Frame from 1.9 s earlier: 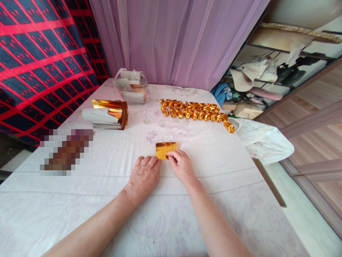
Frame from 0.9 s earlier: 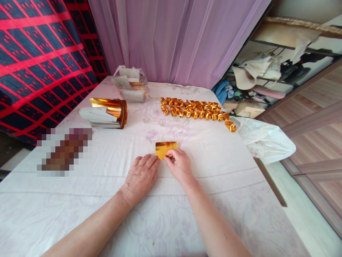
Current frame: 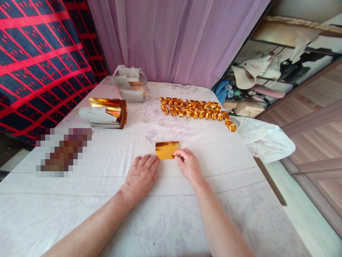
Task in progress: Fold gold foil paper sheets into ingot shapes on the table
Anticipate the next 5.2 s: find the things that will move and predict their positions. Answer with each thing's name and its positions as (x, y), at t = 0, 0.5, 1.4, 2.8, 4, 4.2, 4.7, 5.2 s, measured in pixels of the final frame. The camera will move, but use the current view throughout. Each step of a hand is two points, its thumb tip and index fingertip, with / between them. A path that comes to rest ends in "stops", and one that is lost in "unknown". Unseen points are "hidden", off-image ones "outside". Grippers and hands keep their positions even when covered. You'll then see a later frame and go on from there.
left hand: (156, 169)/(160, 161) (156, 168)/(160, 160) (161, 168)/(164, 159) (161, 155)/(157, 161) (160, 156)/(158, 158) (159, 155)/(158, 157) (164, 161)/(170, 156) (175, 178)/(174, 160)

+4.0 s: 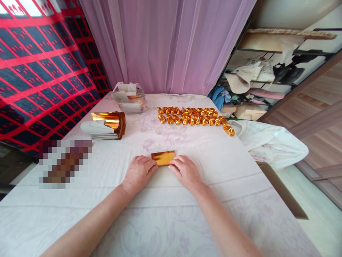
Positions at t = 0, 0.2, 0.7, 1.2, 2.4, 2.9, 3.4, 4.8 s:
left hand: (157, 165)/(156, 167) (156, 164)/(155, 166) (160, 170)/(165, 165) (172, 188)/(171, 169) stops
right hand: (170, 164)/(169, 166) (174, 162)/(173, 165) (175, 160)/(174, 164) (175, 161)/(175, 164) (179, 160)/(177, 161) (178, 160)/(176, 163) (178, 161)/(176, 163) (174, 163)/(175, 159)

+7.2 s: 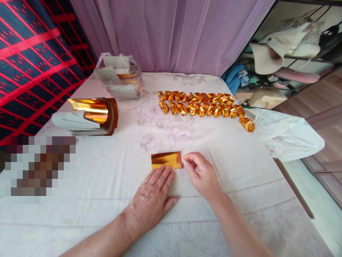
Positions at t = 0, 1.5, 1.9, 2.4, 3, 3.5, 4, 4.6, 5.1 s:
left hand: (178, 199)/(174, 174) (170, 193)/(168, 176) (167, 192)/(166, 176) (166, 193)/(165, 177) stops
right hand: (187, 162)/(182, 161) (177, 166)/(171, 163) (177, 166)/(172, 163) (177, 166)/(172, 164) (173, 167)/(170, 164) (171, 167)/(169, 164) (176, 166)/(170, 164) (180, 167)/(172, 168) (167, 166)/(165, 168)

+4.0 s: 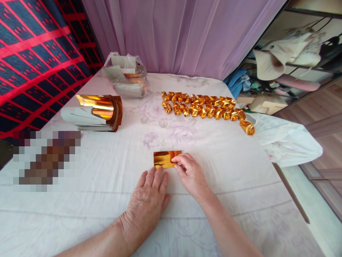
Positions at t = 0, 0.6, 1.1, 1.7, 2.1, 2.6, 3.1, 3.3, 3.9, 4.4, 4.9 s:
left hand: (169, 191)/(166, 174) (169, 191)/(166, 175) (168, 192)/(166, 174) (165, 193)/(163, 175) (163, 194)/(161, 173) (159, 192)/(160, 174) (162, 193)/(159, 169) (163, 193)/(159, 168) (162, 193)/(158, 168) (164, 191)/(162, 167) (159, 193)/(154, 169)
right hand: (178, 164)/(171, 162) (182, 166)/(173, 166) (168, 164)/(167, 166) (170, 164)/(166, 167) (166, 166)/(165, 166) (162, 165)/(164, 166) (171, 166)/(168, 167) (173, 165)/(171, 167) (185, 166)/(185, 168) (175, 163)/(172, 165) (176, 166)/(174, 166)

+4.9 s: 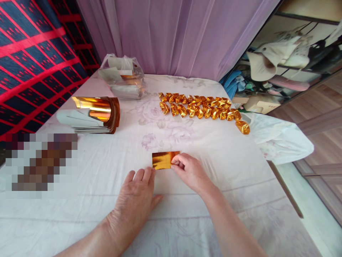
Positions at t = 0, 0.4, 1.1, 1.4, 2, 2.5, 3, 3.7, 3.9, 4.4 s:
gold foil paper sheet: (166, 160) (167, 161) (170, 167) (170, 168) (171, 168) (170, 163) (169, 164) (167, 162) (170, 160) (168, 158)
left hand: (158, 194)/(153, 170) (156, 170)/(149, 162) (148, 168)/(154, 169) (151, 169)/(157, 170) (158, 177)/(160, 172) (154, 169)/(158, 164) (154, 167)/(157, 163) (151, 163)/(153, 161) (154, 168)/(156, 161) (152, 164)/(151, 163)
right hand: (174, 166)/(173, 166) (182, 163)/(183, 163) (195, 159)/(193, 158) (197, 158)/(193, 157) (197, 158)/(193, 156) (197, 157)/(192, 156) (189, 167)/(185, 159) (181, 164)/(181, 162) (182, 158)/(182, 160) (179, 161)/(181, 162)

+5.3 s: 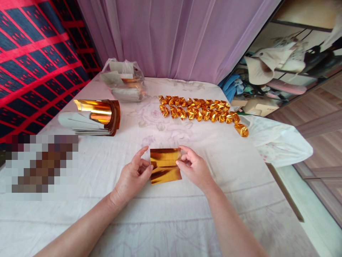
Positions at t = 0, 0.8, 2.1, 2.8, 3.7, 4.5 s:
gold foil paper sheet: (166, 165) (167, 162) (168, 162) (167, 161) (166, 154) (165, 153)
left hand: (151, 166)/(148, 148) (160, 177)/(164, 165) (161, 179)/(163, 168) (160, 176)/(162, 168) (161, 180)/(168, 165) (171, 194)/(171, 171)
right hand: (178, 161)/(177, 148) (178, 159)/(179, 143) (180, 159)/(176, 155) (180, 178)/(176, 169) (177, 161)/(177, 165) (176, 158)/(175, 162)

